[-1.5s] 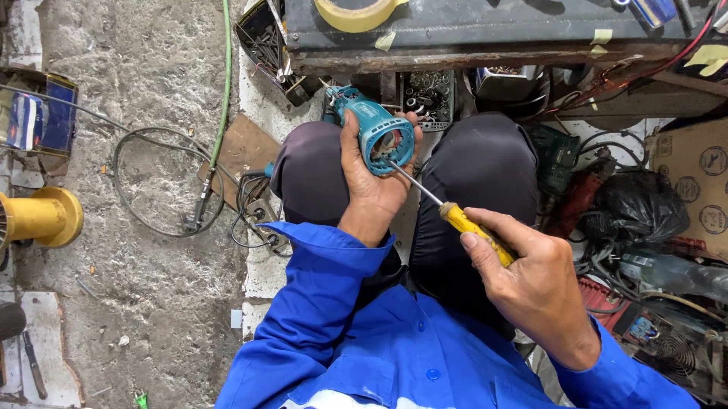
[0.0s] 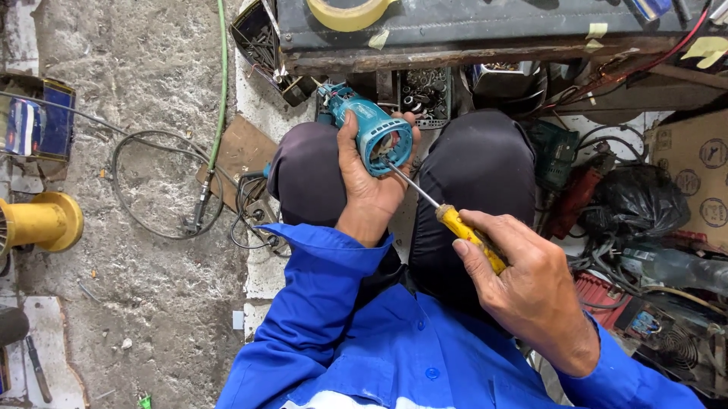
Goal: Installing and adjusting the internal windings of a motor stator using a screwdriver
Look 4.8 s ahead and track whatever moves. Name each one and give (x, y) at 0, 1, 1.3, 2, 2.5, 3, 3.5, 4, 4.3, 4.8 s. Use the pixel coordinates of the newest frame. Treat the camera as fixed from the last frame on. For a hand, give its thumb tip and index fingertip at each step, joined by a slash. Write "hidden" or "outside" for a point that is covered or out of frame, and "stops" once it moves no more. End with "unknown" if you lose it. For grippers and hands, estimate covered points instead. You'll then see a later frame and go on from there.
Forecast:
teal motor stator housing: (371, 130) (371, 129) (371, 129) (372, 123) (367, 124) (369, 148) (388, 169) (369, 154) (366, 139) (363, 143)
yellow-handled screwdriver: (448, 215) (448, 214) (449, 214) (444, 203) (471, 225) (498, 195) (413, 157) (434, 143) (480, 184) (462, 212)
left hand: (349, 115)/(390, 114) (350, 116)/(390, 114) (357, 118)/(384, 112) (360, 115)/(386, 111) (339, 112)/(385, 108) (339, 129)/(379, 128) (366, 158)/(398, 159) (353, 131)/(386, 128) (331, 123)/(371, 121) (343, 130)/(364, 122)
right hand: (459, 244)/(461, 215) (461, 242)/(461, 215) (454, 247)/(458, 212) (453, 219)/(443, 206) (486, 255)/(482, 226) (481, 228)/(504, 210) (421, 182)/(433, 164) (415, 169)/(437, 152) (469, 221)/(487, 181) (473, 239)/(478, 213)

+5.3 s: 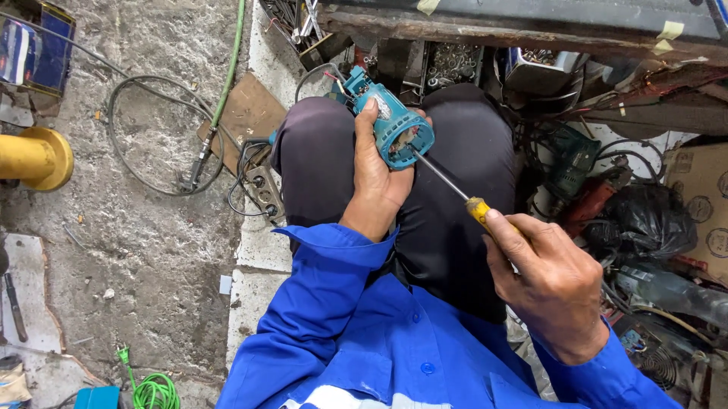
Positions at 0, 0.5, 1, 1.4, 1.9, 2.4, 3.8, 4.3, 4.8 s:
yellow-handled screwdriver: (477, 208) (470, 206) (469, 208) (465, 211) outside outside hidden hidden hidden
long screwdriver with dark blue handle: hidden hidden hidden hidden hidden outside (551, 255) (542, 261) (533, 261)
right hand: (493, 227)/(489, 210) (496, 236)/(476, 213) (477, 236)/(477, 209) (474, 240)/(481, 212) outside outside (532, 272)/(543, 254) (524, 274)/(537, 255) (530, 277)/(521, 262)

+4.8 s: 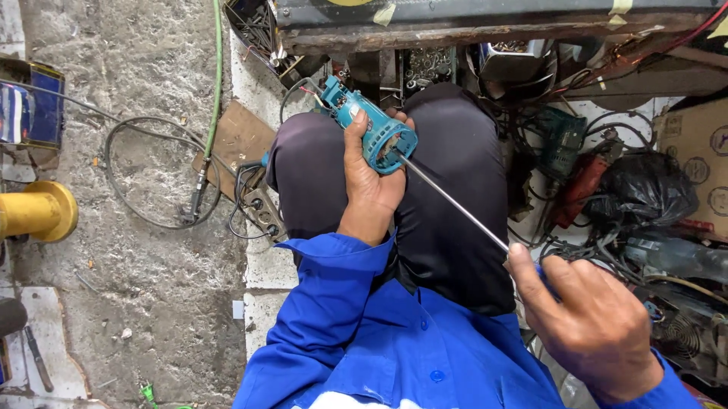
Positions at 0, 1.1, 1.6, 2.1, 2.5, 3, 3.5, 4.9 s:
long screwdriver with dark blue handle: (510, 251) (498, 244) (480, 231) (503, 236) (488, 240) (457, 245) (488, 222) (497, 226)
left hand: (361, 116)/(370, 107) (358, 118)/(370, 106) (359, 118)/(371, 106) (355, 118)/(375, 107) (341, 112)/(377, 106) (332, 112)/(379, 108) (345, 116)/(370, 105) (350, 117)/(377, 106)
right hand: (524, 265)/(513, 252) (506, 242)/(481, 231) (490, 259)/(473, 231) (505, 254)/(499, 238) (504, 254)/(498, 255) (456, 262)/(460, 267) (506, 251)/(487, 222) (497, 229)/(474, 214)

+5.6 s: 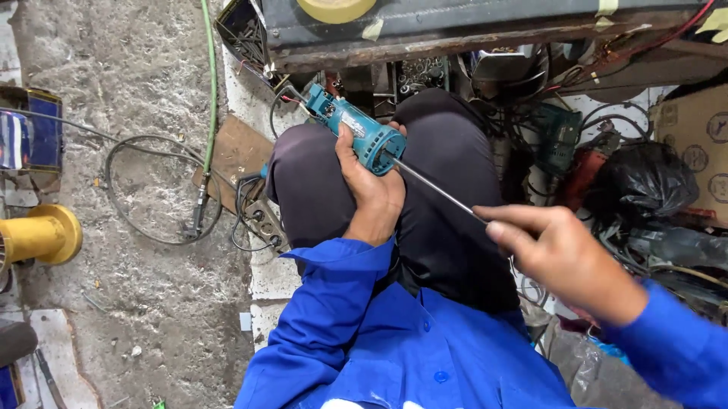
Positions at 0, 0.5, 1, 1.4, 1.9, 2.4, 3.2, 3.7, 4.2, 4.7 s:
long screwdriver with dark blue handle: (488, 224) (493, 220) (489, 230) (487, 231) (489, 232) (478, 228) (474, 216) (495, 212) (487, 220) (478, 222)
right hand: (498, 236)/(472, 215) (515, 246)/(492, 224) (487, 237)/(469, 215) (507, 249)/(479, 223) (481, 247)/(473, 218) (497, 252)/(466, 220) (487, 247)/(465, 215) (513, 242)/(492, 215) (490, 218)/(466, 206) (506, 245)/(474, 214)

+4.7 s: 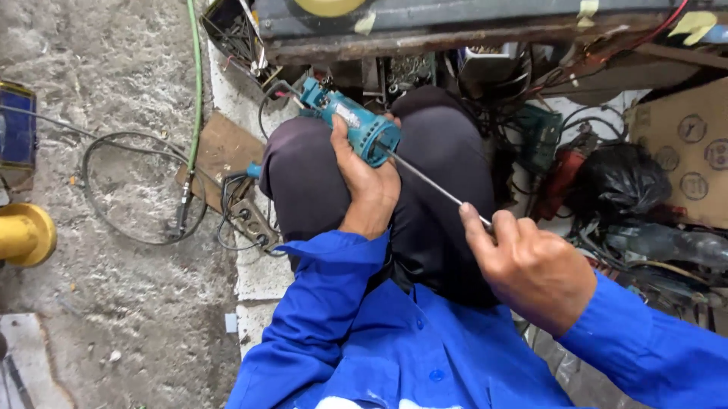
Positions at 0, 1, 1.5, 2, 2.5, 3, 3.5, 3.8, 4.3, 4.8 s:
teal motor stator housing: (354, 124) (357, 120) (348, 122) (358, 120) (355, 120) (362, 129) (367, 135) (377, 134) (374, 137) (372, 140)
long screwdriver with dark blue handle: (474, 216) (476, 216) (472, 212) (467, 209) (478, 221) (546, 190) (440, 132) (425, 128) (414, 126) (390, 122)
left hand: (337, 120)/(363, 108) (338, 119)/(363, 107) (336, 117)/(349, 109) (340, 115)/(363, 107) (338, 113)/(362, 104) (326, 119)/(374, 111) (330, 123)/(379, 120) (335, 121)/(388, 121) (336, 122)/(381, 126) (341, 128)/(375, 128)
right hand: (501, 238)/(471, 208) (495, 240)/(465, 207) (478, 214)/(462, 202) (476, 235)/(458, 207) (479, 218)/(458, 202) (522, 222)/(523, 213) (418, 154)/(425, 141) (403, 146)/(411, 132) (395, 144)/(402, 128) (380, 136)/(390, 123)

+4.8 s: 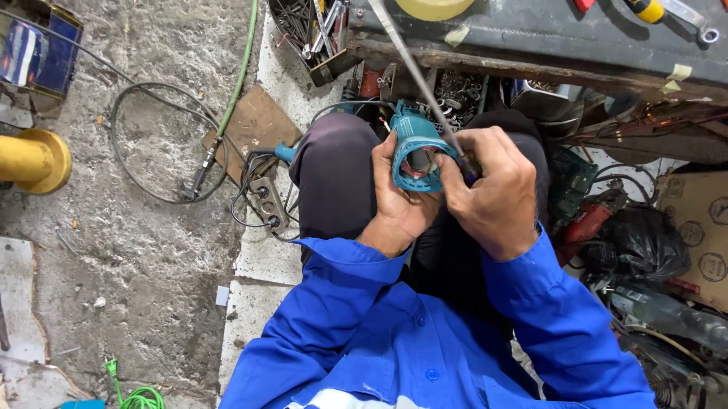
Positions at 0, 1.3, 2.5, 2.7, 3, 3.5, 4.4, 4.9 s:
teal motor stator housing: (420, 151) (412, 144) (415, 149) (416, 147) (413, 145) (413, 144) (415, 142) (412, 138)
long screwdriver with dark blue handle: (452, 140) (543, 280) (522, 297) (515, 290) (508, 285) (523, 280) (524, 280) (510, 271)
left hand: (392, 133)/(425, 141) (390, 131)/(415, 122) (388, 126)/(422, 125) (390, 127)/(424, 126) (393, 127)/(422, 127) (394, 125)/(416, 123) stops
right hand: (437, 151)/(452, 141) (550, 303)/(567, 284) (515, 300)/(532, 292) (512, 300)/(519, 289) (507, 299)/(509, 283) (515, 292)/(522, 275) (519, 288)/(524, 275) (516, 272)/(494, 256)

